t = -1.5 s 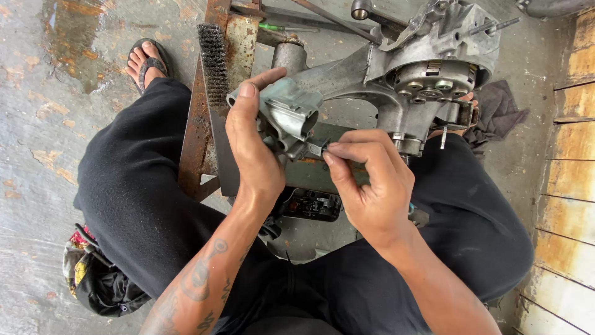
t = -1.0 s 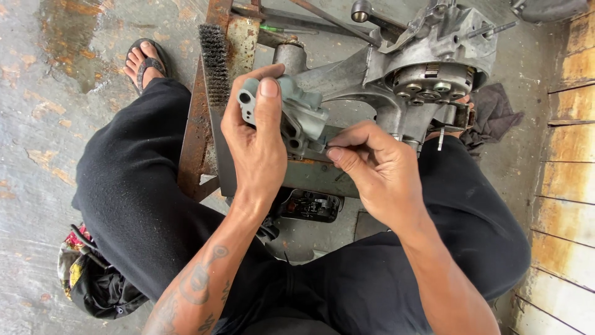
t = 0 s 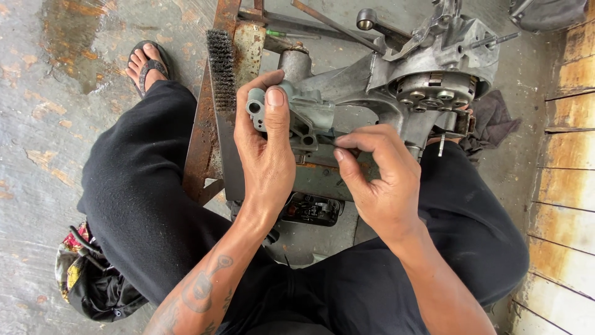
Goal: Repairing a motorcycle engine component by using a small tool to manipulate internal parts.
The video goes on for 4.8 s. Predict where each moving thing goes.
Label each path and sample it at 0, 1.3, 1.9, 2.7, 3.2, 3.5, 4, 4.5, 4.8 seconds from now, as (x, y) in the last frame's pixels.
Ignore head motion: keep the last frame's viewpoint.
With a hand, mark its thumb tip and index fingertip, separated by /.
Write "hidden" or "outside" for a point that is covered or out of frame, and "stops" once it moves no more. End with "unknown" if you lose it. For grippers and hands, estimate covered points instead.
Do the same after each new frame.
small thin metal tool: (333, 141) (326, 136) (337, 140) (328, 139) (328, 143) (344, 134) (343, 137) (328, 134) (337, 132)
left hand: (273, 96)/(283, 80) (265, 90)/(282, 80) (261, 91)/(286, 83) (265, 92)/(280, 80) (263, 91)/(285, 85) (258, 90)/(282, 80) (262, 91)/(291, 84) (268, 102)/(288, 86) (268, 100)/(292, 89)
right hand: (341, 147)/(342, 143) (342, 138)/(339, 135) (344, 144)/(346, 138) (341, 138)/(338, 137) (337, 143)/(334, 140) (355, 135)/(353, 133) (352, 138)/(354, 133) (339, 135)/(334, 132) (346, 134)/(345, 130)

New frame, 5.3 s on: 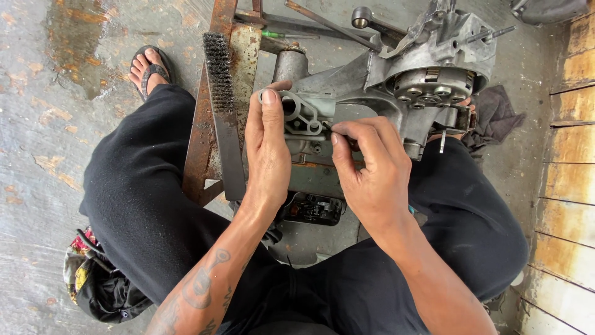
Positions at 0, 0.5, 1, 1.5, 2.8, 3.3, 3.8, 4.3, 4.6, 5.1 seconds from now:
small thin metal tool: (331, 131) (339, 128) (339, 131) (333, 130) (338, 129) (338, 127) (341, 122) (360, 112) (343, 128) (331, 138)
left hand: (263, 98)/(285, 84) (270, 90)/(291, 99) (277, 95)/(308, 118) (275, 88)/(259, 97) (273, 106)/(287, 105) (277, 109)/(292, 110) (283, 108)/(291, 108) (277, 109)/(274, 110) (282, 87)/(293, 94) (268, 95)/(293, 93)
right hand: (338, 129)/(336, 127) (347, 129)/(345, 128) (349, 129)/(347, 131) (342, 129)/(339, 127) (345, 126)/(341, 127) (346, 124)/(343, 123) (348, 121)/(348, 123) (370, 116)/(371, 117) (349, 127)/(355, 126) (338, 138)/(338, 136)

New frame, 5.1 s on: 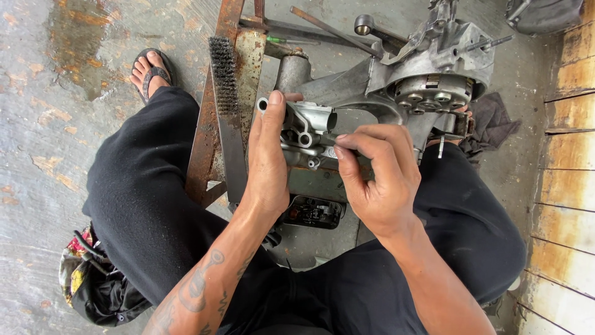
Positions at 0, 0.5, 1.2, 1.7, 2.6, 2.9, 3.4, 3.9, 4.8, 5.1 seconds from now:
grey metal carburetor body: (301, 128) (306, 127) (316, 125) (313, 124) (318, 129) (322, 130) (324, 128) (333, 126) (322, 114) (326, 115)
small thin metal tool: (335, 141) (328, 141) (341, 142) (342, 140) (343, 137) (340, 129) (351, 128) (346, 134) stops
left hand: (273, 98)/(296, 96) (285, 107)/(293, 91) (299, 108)/(300, 91) (337, 127)/(321, 101) (291, 108)/(310, 108) (298, 112)/(311, 107) (294, 112)/(312, 100) (316, 114)/(320, 96) (292, 107)/(303, 86) (304, 111)/(311, 89)
right hand: (342, 141)/(342, 139) (336, 139)/(331, 136) (352, 142)/(346, 137) (346, 143)/(346, 143) (346, 134)/(350, 132) (347, 129)/(350, 131) (364, 125)/(364, 126) (353, 131)/(352, 131) (350, 136)/(350, 132) (347, 133)/(349, 126)

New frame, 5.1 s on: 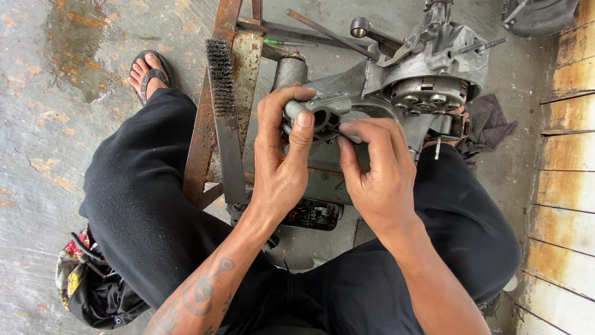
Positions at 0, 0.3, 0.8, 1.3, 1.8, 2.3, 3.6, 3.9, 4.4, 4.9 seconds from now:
grey metal carburetor body: (322, 116) (319, 117) (320, 118) (319, 117) (319, 121) (331, 113) (317, 116) (321, 118) (318, 118) (301, 129)
small thin metal tool: (342, 134) (337, 138) (339, 136) (334, 136) (340, 139) (337, 140) (374, 166) (337, 146) (370, 148) (345, 155)
left hand: (300, 113)/(307, 91) (295, 111)/(305, 91) (296, 113)/(306, 91) (294, 112)/(304, 91) (293, 114)/(306, 93) (307, 119)/(318, 93) (281, 113)/(302, 91) (292, 115)/(305, 91) (288, 110)/(304, 89) (251, 100)/(291, 90)
right hand: (343, 134)/(345, 127) (340, 134)/(340, 134) (344, 135)/(338, 123) (343, 134)/(334, 118) (341, 138)/(337, 137) (344, 141)/(344, 135) (387, 151)/(373, 153) (346, 147)/(344, 142) (386, 144)/(377, 144) (358, 156)/(355, 150)

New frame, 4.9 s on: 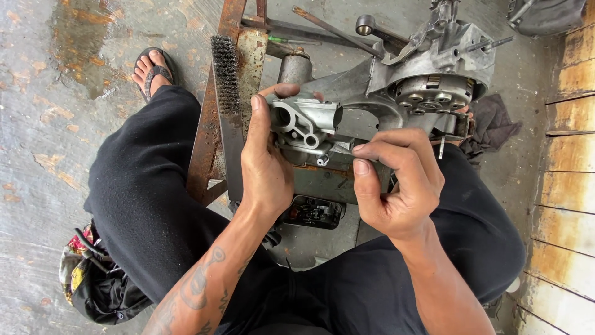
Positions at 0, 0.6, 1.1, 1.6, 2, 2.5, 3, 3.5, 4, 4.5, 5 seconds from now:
grey metal carburetor body: (305, 127) (310, 119) (310, 119) (307, 131) (321, 135) (299, 137) (299, 124) (300, 122) (294, 119) (298, 118) (295, 123)
small thin metal tool: (350, 153) (337, 137) (389, 133) (344, 147) (335, 154) (351, 145) (336, 148) (314, 153) (318, 154) (324, 149) (330, 144)
left hand: (256, 97)/(295, 87) (276, 109)/(294, 95) (273, 103)/(299, 94) (259, 93)/(304, 103) (283, 98)/(305, 104) (274, 103)/(305, 88) (254, 87)/(303, 83) (261, 104)/(285, 70) (252, 101)/(280, 66) (276, 102)/(278, 68) (254, 94)/(285, 79)
right hand: (362, 154)/(359, 148) (347, 141)/(344, 137) (405, 132)/(406, 131) (356, 150)/(356, 148) (344, 157)/(346, 154) (366, 155)/(370, 149) (350, 157)/(352, 151) (323, 152)/(321, 145) (328, 159)/(330, 153) (334, 147)/(316, 150) (338, 146)/(339, 142)

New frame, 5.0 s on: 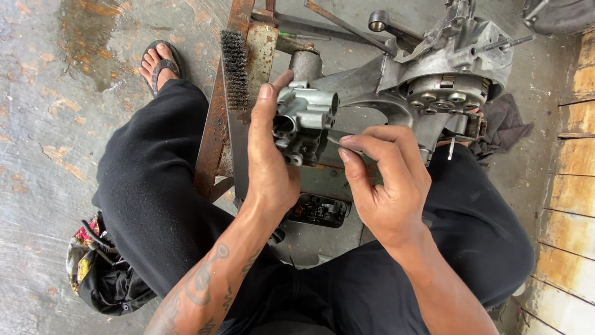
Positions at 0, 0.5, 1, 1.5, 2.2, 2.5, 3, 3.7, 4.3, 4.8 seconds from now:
grey metal carburetor body: (305, 121) (315, 128) (309, 124) (315, 129) (316, 128) (316, 128) (310, 127) (311, 124) (303, 124) (306, 124)
small thin metal tool: (340, 143) (355, 142) (367, 138) (365, 151) (350, 147) (344, 144) (374, 146) (334, 141) (345, 145) (342, 150)
left hand: (263, 91)/(295, 75) (279, 96)/(308, 81) (274, 95)/(312, 83) (281, 105)/(320, 94) (282, 102)/(319, 88) (280, 102)/(316, 88) (273, 100)/(312, 89) (274, 101)/(303, 94) (271, 101)/(298, 83) (268, 99)/(306, 83)
right hand: (348, 145)/(350, 141) (368, 145)/(367, 140) (378, 140)/(378, 134) (368, 152)/(387, 146) (358, 150)/(363, 148) (351, 145)/(352, 140) (381, 151)/(387, 146) (341, 145)/(341, 131) (352, 147)/(353, 137) (346, 152)/(352, 142)

